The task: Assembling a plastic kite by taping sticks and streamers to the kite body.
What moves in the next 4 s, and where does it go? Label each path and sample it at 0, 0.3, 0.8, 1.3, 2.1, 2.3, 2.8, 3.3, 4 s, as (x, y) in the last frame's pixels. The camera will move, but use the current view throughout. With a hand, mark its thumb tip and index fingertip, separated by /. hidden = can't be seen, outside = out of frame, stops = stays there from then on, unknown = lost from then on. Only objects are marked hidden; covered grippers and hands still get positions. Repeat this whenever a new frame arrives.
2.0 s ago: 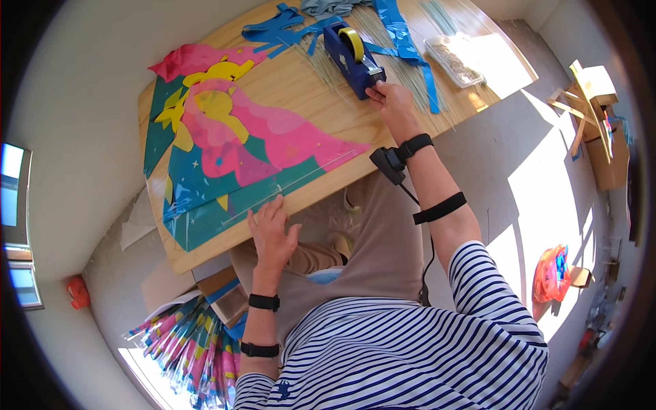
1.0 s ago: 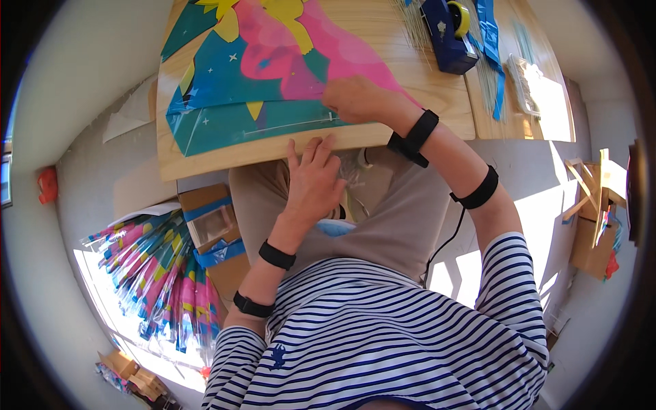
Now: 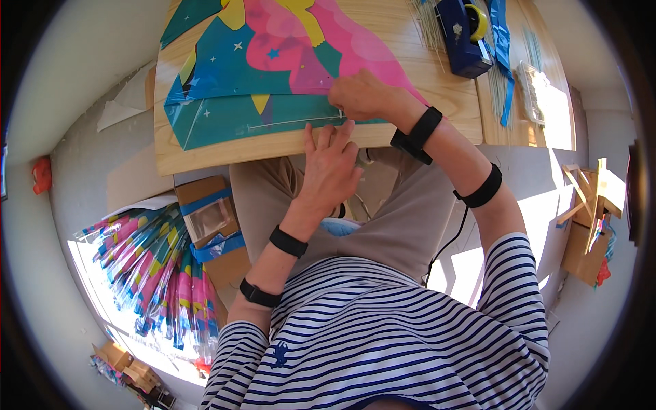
Pikachu plastic kite: (274, 69) (274, 69) (274, 69) (274, 69) (274, 69) (274, 69) (298, 66) (293, 77) (202, 87)
left hand: (357, 169)/(349, 156) (358, 168)/(350, 153) (357, 166)/(351, 151) (358, 165)/(352, 152) (356, 162)/(351, 148) (354, 161)/(351, 144) (270, 133)/(264, 114) (221, 111)/(220, 108) (80, 167)/(84, 162)
right hand: (347, 106)/(346, 105) (346, 103)/(345, 101) (351, 97)/(348, 92) (355, 104)/(356, 100) (353, 98)/(352, 95) (354, 97)/(353, 93) (377, 149)/(377, 135) (395, 144)/(390, 139) (482, 126)/(488, 120)

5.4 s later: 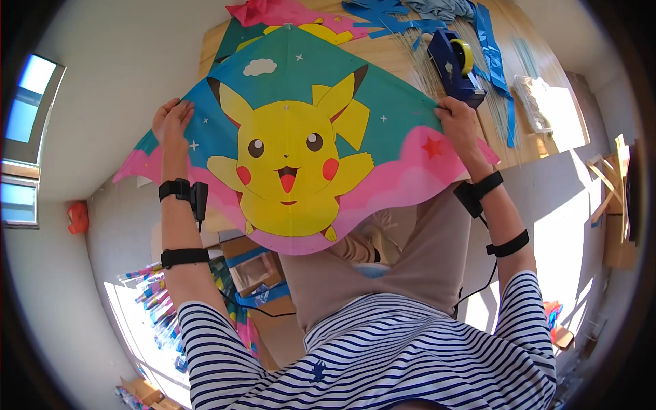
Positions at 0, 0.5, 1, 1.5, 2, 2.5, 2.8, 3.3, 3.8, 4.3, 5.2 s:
Pikachu plastic kite: (288, 154) (277, 142) (307, 123) (315, 120) (323, 127) stops
blue plastic streamer: hidden hidden hidden hidden (478, 125) (404, 242) (404, 223) (495, 224) (477, 246) (474, 233) (424, 191)
blue plastic streamer: hidden hidden hidden hidden (520, 149) (418, 292) (405, 255) (397, 157) (335, 44) (328, 82) (328, 82)
left hand: (181, 104)/(178, 101) (194, 100)/(187, 98) (325, 161)/(319, 149) (339, 180)/(337, 170) (411, 148)/(403, 103) (398, 220)/(396, 210) (390, 196)/(377, 196) (266, 59)/(262, 59) (296, 1)/outside (314, 154)/(296, 127) (374, 199)/(372, 188)
right hand: (437, 109)/(438, 106) (401, 96)/(405, 97) (395, 72)/(402, 56) (440, 5)/(450, 2) (467, 265)/(442, 184) (407, 257)/(398, 231) (426, 223)/(418, 229) (506, 211)/(498, 219) (500, 239)/(494, 245) (488, 210)/(481, 212) (427, 189)/(425, 194)

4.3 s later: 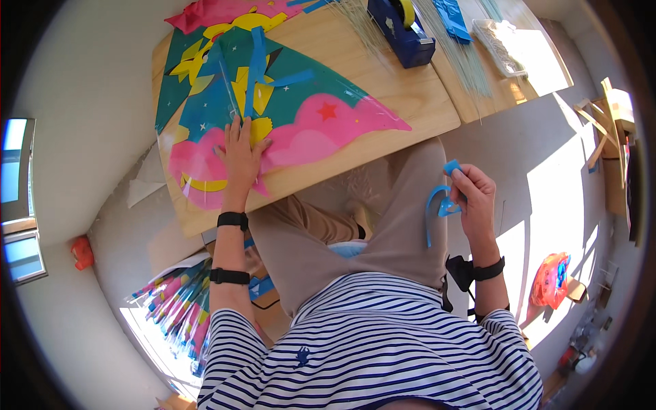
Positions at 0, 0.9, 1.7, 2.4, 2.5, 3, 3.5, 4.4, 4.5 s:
blue plastic streamer: (445, 200) (385, 160) (380, 181) (356, 197) (354, 196) (379, 171) (384, 175) (388, 181) (387, 181)
left hand: (268, 142)/(245, 119) (329, 178)/(324, 167) (363, 174)/(356, 166) (356, 190)/(354, 155) (356, 191)/(354, 155) (320, 168)/(314, 151) (369, 174)/(374, 149) stops
right hand: (458, 171)/(451, 175) (388, 157)/(387, 163) (388, 184)/(387, 188) (371, 203)/(363, 206) (368, 209)/(363, 212) (385, 179)/(388, 179) (392, 190)/(395, 189) (397, 191)/(400, 189) (397, 192)/(401, 189)

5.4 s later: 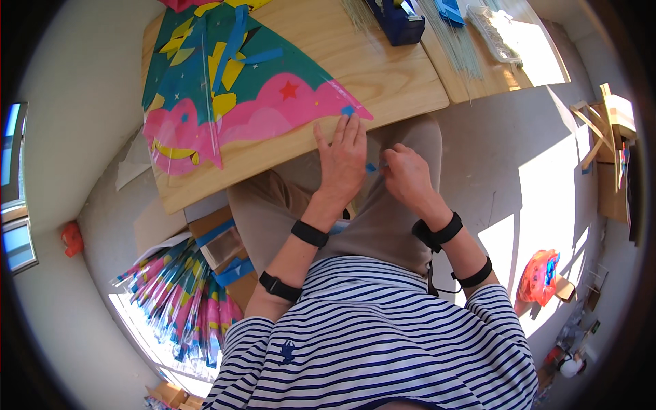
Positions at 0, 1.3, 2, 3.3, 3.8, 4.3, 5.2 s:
blue plastic streamer: (369, 164) (346, 115) stops
piece of clear tape: hidden (412, 24) (412, 32) (339, 103) (342, 107) (342, 109) (348, 109)
right hand: (384, 171)/(387, 163) (417, 27)/(415, 30) (413, 33)/(412, 36) (344, 94)/(346, 97) (347, 98)/(348, 101) (344, 97)/(343, 99) (348, 100)/(356, 94)

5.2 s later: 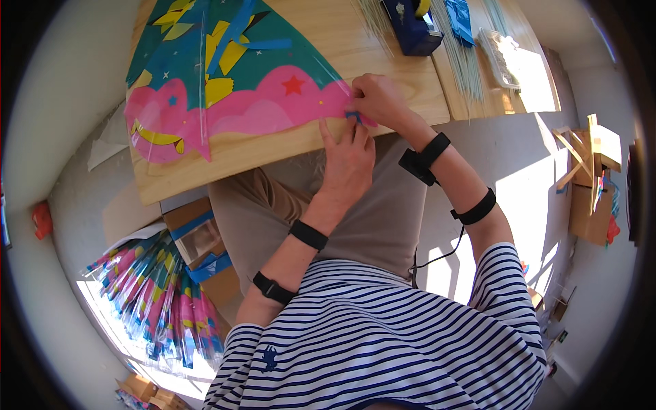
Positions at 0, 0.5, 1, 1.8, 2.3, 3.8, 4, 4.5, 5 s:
Pikachu plastic kite: (220, 77) (220, 77) (220, 77) (220, 76) (219, 76) (270, 54) (273, 53) (256, 60) (250, 73)
blue plastic streamer: (236, 28) (236, 28) (236, 28) (236, 28) (236, 28) (225, 97) (222, 98) (169, 156) (156, 240)
left hand: (366, 155)/(365, 134) (364, 153)/(365, 131) (334, 150)/(335, 123) (241, 47)/(247, 39) (207, 66)/(211, 57) (308, 98)/(302, 88) (291, 108)/(286, 99) (128, 204)/(123, 203) (144, 268)/(144, 265)
right hand: (352, 102)/(360, 97) (352, 105)/(362, 100) (364, 101)/(367, 98) (367, 102)/(365, 101) (368, 101)/(367, 100) (360, 84)/(361, 78) (337, 99)/(343, 91) (292, 95)/(292, 87) (203, 179)/(198, 172)

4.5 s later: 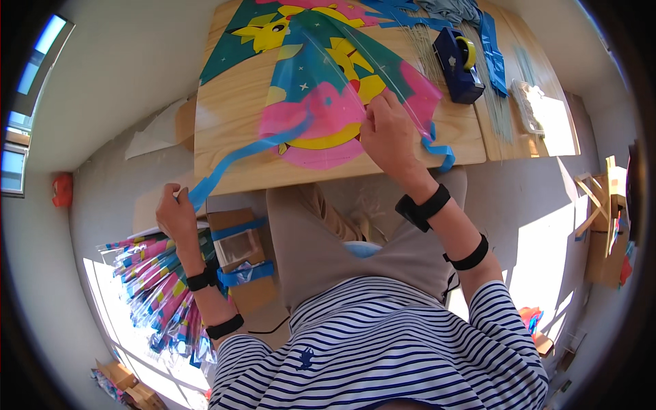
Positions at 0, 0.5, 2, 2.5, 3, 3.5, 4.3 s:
Pikachu plastic kite: (338, 87) (324, 101) stops
blue plastic streamer: (241, 154) (212, 227) (268, 233) (277, 232) (282, 245) (284, 231) (271, 214)
left hand: (185, 188)/(180, 186) (188, 251)/(189, 249) (281, 239)/(282, 234) (288, 249)/(292, 245) (281, 244)/(290, 235) (282, 240)/(278, 242) (260, 245)/(252, 230)
right hand: (369, 122)/(370, 115) (269, 182)/(267, 174) (288, 214)/(292, 211) (286, 221)/(285, 221) (290, 234)/(287, 231) (304, 199)/(295, 211) (281, 193)/(285, 193)

